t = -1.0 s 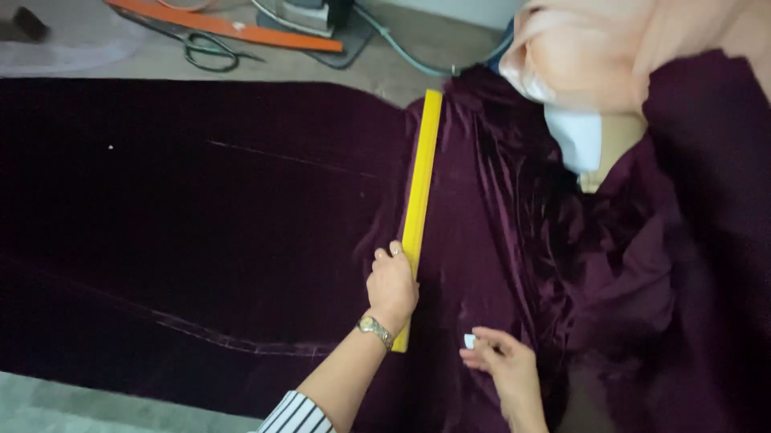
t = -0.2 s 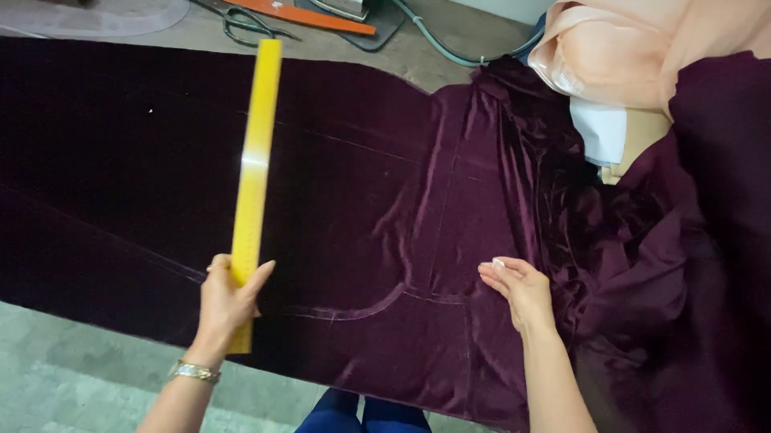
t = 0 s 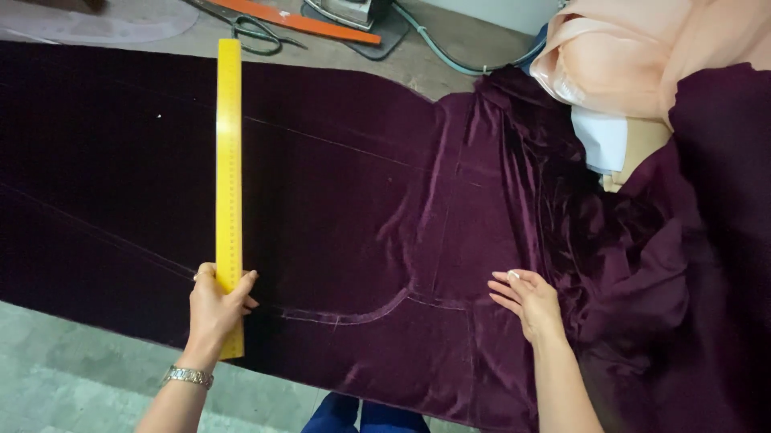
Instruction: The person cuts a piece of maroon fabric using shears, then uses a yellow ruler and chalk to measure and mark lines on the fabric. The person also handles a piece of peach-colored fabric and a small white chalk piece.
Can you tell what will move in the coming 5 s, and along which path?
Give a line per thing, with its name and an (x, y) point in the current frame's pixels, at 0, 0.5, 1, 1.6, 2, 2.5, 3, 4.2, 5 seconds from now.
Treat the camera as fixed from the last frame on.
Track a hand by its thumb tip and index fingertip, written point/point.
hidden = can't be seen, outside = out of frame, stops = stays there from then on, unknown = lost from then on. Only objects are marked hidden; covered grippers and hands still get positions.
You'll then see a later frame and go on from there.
yellow ruler: (229, 196) (254, 159) (261, 161) (256, 151) (258, 102) (403, 145) (426, 226) (463, 227) (437, 269)
small white chalk piece: (514, 275) (504, 214) (497, 161) (438, 151) (335, 146) stops
left hand: (254, 274)/(231, 274) (274, 244)/(254, 241) (277, 237)/(263, 235) (266, 236)/(243, 235) (277, 225)/(279, 228) (415, 253)/(403, 253) (365, 224)/(368, 185) (371, 231)/(373, 191) (370, 231)/(373, 192)
right hand: (508, 276)/(508, 272) (502, 215)/(501, 213) (495, 160)/(494, 165) (434, 150)/(433, 151) (340, 220)/(338, 196) (410, 275)/(431, 247) (395, 324)/(431, 310) (425, 310)/(456, 303) (405, 364)/(438, 350)

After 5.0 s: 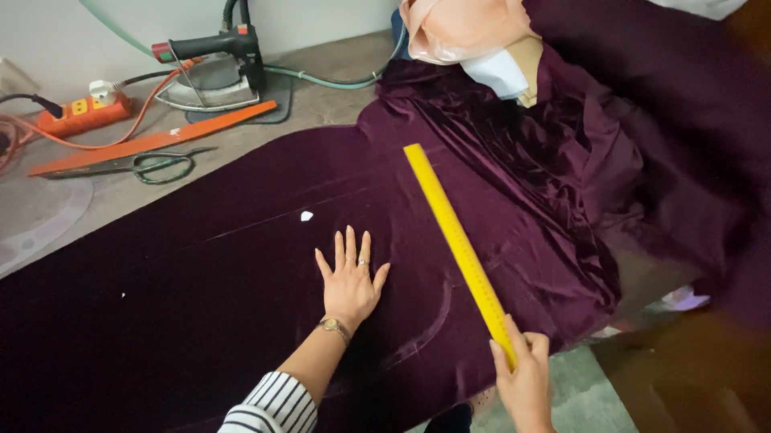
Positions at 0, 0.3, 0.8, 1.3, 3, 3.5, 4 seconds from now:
yellow ruler: (465, 255) (452, 281) (470, 319) (460, 272) (496, 161) (427, 136) hidden
left hand: (388, 265)/(366, 233) (387, 264)/(367, 233) (382, 263)/(368, 234) (388, 264)/(368, 231) (249, 420)/(204, 408) (184, 425)/(154, 413) outside/(140, 429)
right hand: (494, 347)/(509, 316) (497, 381)/(509, 347) (529, 432)/(538, 392) (504, 375)/(515, 345) (484, 175)/(486, 168) (204, 165)/(197, 158) (180, 165)/(159, 146)

